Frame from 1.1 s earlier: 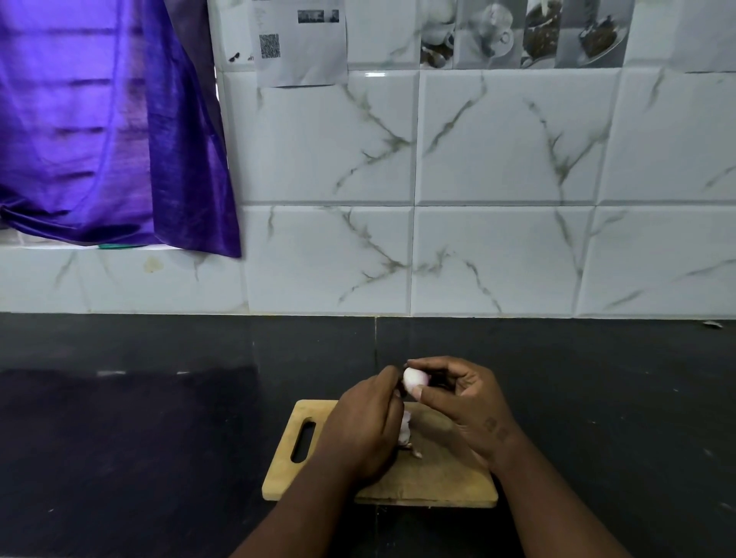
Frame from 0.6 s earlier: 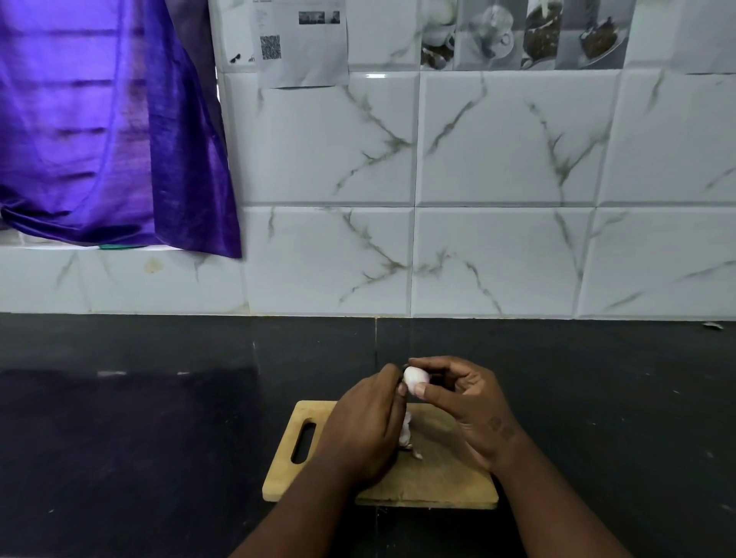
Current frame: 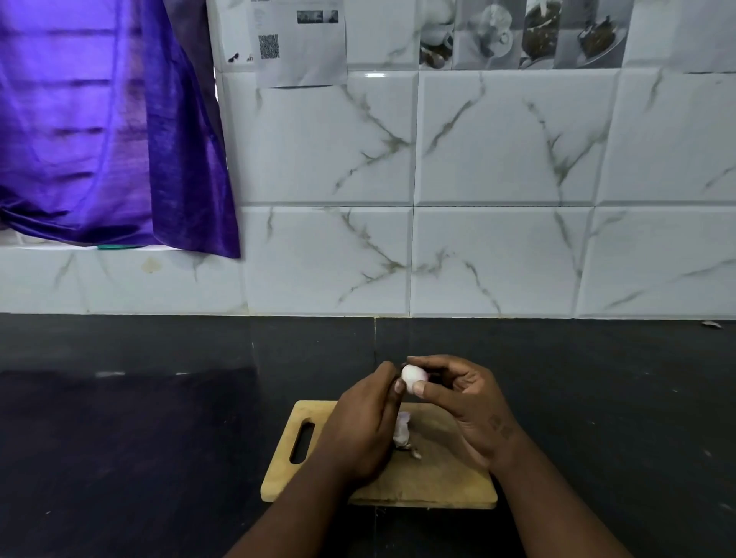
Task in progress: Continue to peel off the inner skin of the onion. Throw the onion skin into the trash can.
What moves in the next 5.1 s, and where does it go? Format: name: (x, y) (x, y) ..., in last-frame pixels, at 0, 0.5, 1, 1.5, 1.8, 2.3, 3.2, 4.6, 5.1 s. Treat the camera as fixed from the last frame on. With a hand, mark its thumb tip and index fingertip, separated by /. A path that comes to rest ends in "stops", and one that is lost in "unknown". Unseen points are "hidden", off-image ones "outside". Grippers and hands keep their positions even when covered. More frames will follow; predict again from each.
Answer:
small peeled onion: (414, 377) (411, 382) (415, 382) (419, 377) (417, 378) (413, 382) (416, 380) (407, 447) outside
pile of onion skins: (403, 433) (403, 433) (403, 433) (403, 433) (403, 433) (403, 433) (403, 433) (373, 492) outside
left hand: (405, 382)/(405, 403) (415, 405)/(407, 396) (397, 382)/(398, 403) (404, 389)/(405, 408) (395, 400)/(407, 396) (400, 392)/(406, 375) (396, 402)/(402, 400) (304, 458)/(352, 429) outside
right hand: (417, 386)/(413, 361) (409, 391)/(410, 365) (418, 390)/(410, 364) (416, 383)/(418, 361) (413, 383)/(415, 362) (411, 390)/(410, 363) (417, 369)/(408, 375) (436, 438)/(372, 435) outside

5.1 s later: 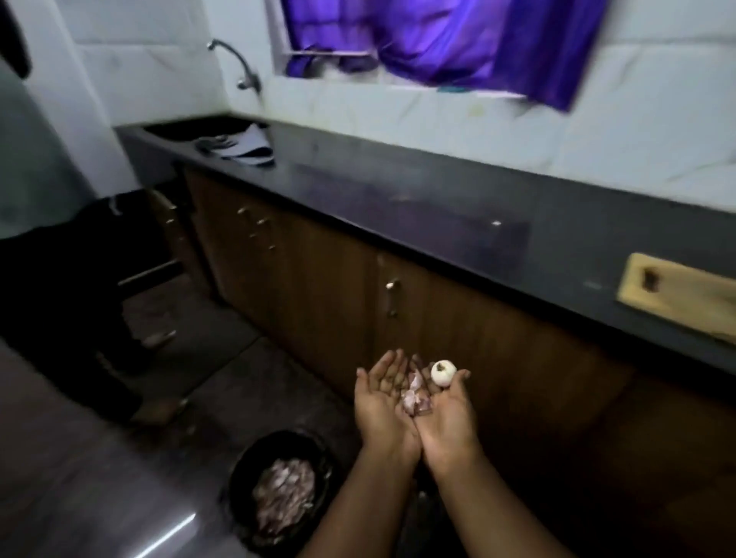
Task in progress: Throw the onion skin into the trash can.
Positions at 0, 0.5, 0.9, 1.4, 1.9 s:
small peeled onion: (443, 373) (302, 426) (288, 434) (402, 336) outside
pile of onion skins: (414, 395) (282, 452) hidden hidden hidden
left hand: (366, 369)/(401, 355) (242, 436)/(268, 419) (228, 426)/(258, 417) (339, 346)/(381, 343) outside
right hand: (463, 370)/(415, 362) (312, 413)/(280, 434) (299, 420)/(270, 448) (389, 340)/(396, 342) outside

